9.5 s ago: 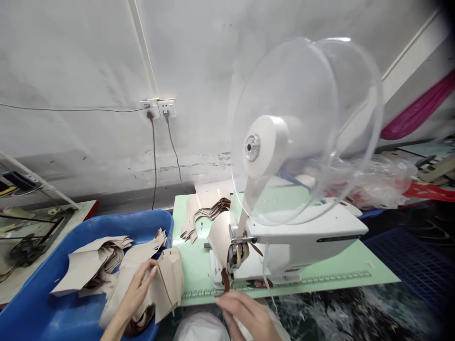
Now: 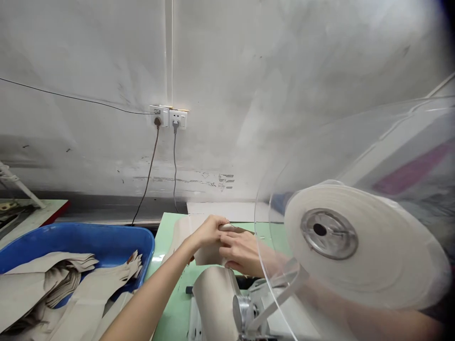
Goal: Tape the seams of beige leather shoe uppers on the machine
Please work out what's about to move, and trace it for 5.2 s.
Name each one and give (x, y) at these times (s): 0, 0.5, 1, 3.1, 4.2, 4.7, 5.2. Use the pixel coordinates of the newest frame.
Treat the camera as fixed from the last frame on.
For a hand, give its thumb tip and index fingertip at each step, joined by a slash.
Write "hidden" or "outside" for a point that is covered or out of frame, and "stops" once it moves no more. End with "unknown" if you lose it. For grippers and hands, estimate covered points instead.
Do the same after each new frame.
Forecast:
beige leather shoe upper: (210, 248) (211, 244) (200, 235) (222, 243) (222, 243) hidden hidden
beige leather shoe upper: (215, 301) (215, 301) (215, 301) (215, 301) (208, 257) (210, 241) (213, 234)
beige leather shoe upper: hidden hidden (140, 312) outside hidden (219, 298) (219, 298)
left hand: (230, 234)/(219, 229) (221, 231)/(208, 227) (160, 245)/(163, 247) outside (216, 260)/(209, 265) (219, 234)/(213, 239) (225, 211)/(222, 217)
right hand: (229, 257)/(230, 259) (228, 226)/(228, 221) (231, 212)/(231, 215) outside unknown

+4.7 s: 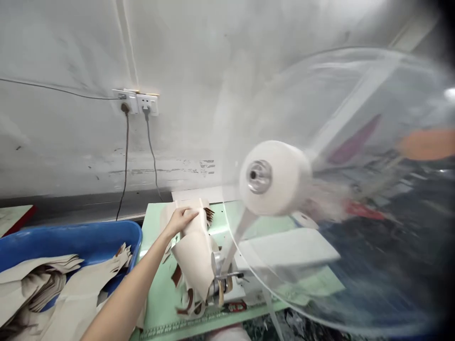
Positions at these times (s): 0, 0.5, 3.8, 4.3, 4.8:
beige leather shoe upper: (193, 220) (194, 212) hidden hidden (180, 210)
left hand: (201, 213)/(197, 218) (203, 190)/(202, 197) unknown

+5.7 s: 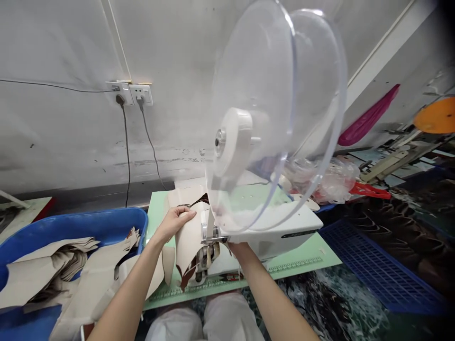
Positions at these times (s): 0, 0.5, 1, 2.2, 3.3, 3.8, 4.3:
beige leather shoe upper: (188, 214) (199, 207) (190, 199) hidden (184, 196) stops
beige leather shoe upper: (189, 246) (196, 234) stops
beige leather shoe upper: hidden hidden hidden (158, 268) (158, 268) (178, 325) (198, 296)
left hand: (196, 214)/(195, 217) (205, 204)/(202, 210) (198, 181)/(195, 189) unknown

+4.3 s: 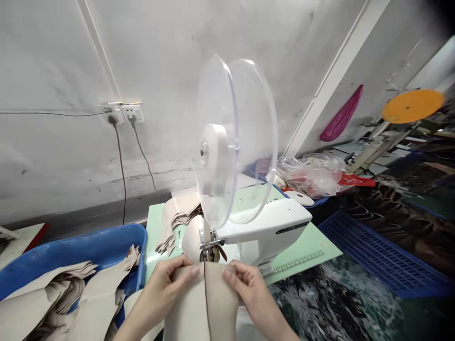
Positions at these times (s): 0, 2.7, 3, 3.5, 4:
beige leather shoe upper: (193, 237) (180, 228) (176, 210) (182, 207) (182, 207)
beige leather shoe upper: (203, 303) (200, 239) stops
beige leather shoe upper: (135, 305) (135, 305) (142, 310) (149, 315) outside
right hand: (223, 268)/(224, 281) (200, 198)/(198, 205) (198, 185)/(204, 189) (213, 185)/(211, 180) (194, 310)/(184, 280)

